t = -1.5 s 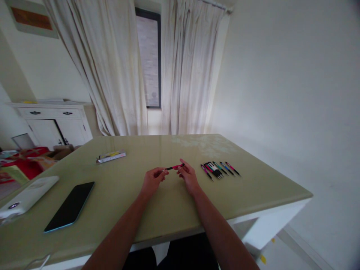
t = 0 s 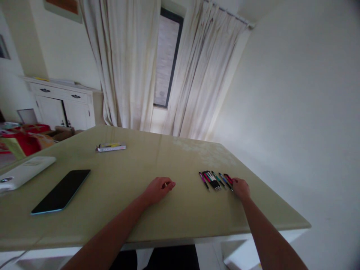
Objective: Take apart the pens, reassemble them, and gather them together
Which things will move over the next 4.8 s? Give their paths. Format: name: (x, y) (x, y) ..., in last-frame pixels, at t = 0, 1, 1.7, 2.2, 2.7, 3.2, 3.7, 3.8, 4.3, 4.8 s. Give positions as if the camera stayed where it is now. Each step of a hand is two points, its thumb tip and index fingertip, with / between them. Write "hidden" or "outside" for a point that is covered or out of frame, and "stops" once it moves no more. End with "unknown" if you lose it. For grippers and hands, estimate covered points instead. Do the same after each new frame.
bunch of colored pens: (215, 180) (197, 180) (161, 180) (154, 180) (164, 166) (164, 172) (162, 178) (162, 177) (162, 179) (154, 166)
left hand: (175, 183)/(172, 191) (175, 185)/(172, 191) (162, 167)/(169, 167) (156, 162)/(165, 168) (172, 179)/(171, 166) (171, 188)/(172, 186) (171, 189)/(171, 188) (171, 185)/(170, 183) (172, 181)/(173, 183) (163, 169)/(159, 173)
right hand: (234, 180)/(231, 179) (199, 183)/(200, 175) (175, 187)/(170, 177) (162, 188)/(156, 176) (163, 168)/(164, 163) (159, 175)/(163, 172) (162, 167)/(163, 164) (164, 166)/(164, 164) (165, 166)/(163, 170) (172, 172)/(173, 171)

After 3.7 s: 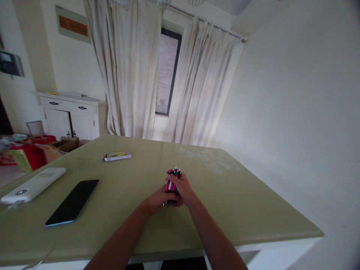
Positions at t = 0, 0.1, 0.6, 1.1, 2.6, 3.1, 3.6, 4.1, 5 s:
bunch of colored pens: (172, 186) (172, 186) (172, 187) (161, 175) (125, 168) (125, 171) (136, 175) (135, 176) (131, 177)
left hand: (178, 198)/(179, 197) (178, 193)/(177, 192) (179, 189)/(179, 191) (169, 178)/(165, 182) (130, 173)/(129, 173) (131, 172)/(121, 166) (133, 177)/(135, 173) (134, 181)/(132, 181) (177, 185)/(178, 181)
right hand: (169, 176)/(169, 172) (170, 174)/(170, 173) (171, 174)/(169, 179) (178, 180)/(178, 180) (174, 188)/(173, 184) (175, 189)/(173, 186) (175, 188)/(173, 186) (174, 188)/(173, 186) (179, 179)/(176, 185)

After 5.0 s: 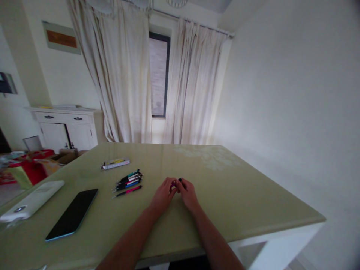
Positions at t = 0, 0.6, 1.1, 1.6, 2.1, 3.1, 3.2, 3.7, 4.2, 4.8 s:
left hand: (176, 185)/(178, 181) (170, 185)/(171, 187) (167, 182)/(166, 190) (169, 184)/(168, 190) (169, 184)/(168, 191) (170, 185)/(170, 190) (169, 185)/(169, 191) (167, 185)/(169, 188) (169, 188)/(168, 190) (165, 188)/(169, 188)
right hand: (178, 179)/(176, 185) (181, 176)/(177, 182) (178, 178)/(173, 183) (176, 179)/(171, 184) (175, 180)/(170, 183) (172, 186)/(175, 184) stops

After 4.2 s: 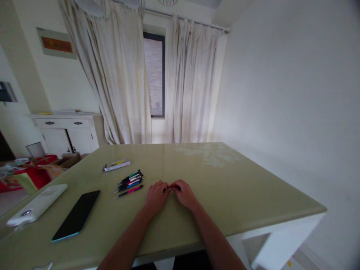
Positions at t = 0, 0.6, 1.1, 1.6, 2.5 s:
purple and black pen: (174, 187) (178, 188) (179, 186) (183, 187) hidden
right hand: (174, 188)/(171, 188) (174, 187)/(172, 187) (175, 184)/(174, 185) (181, 177)/(182, 177) (171, 180)/(170, 184)

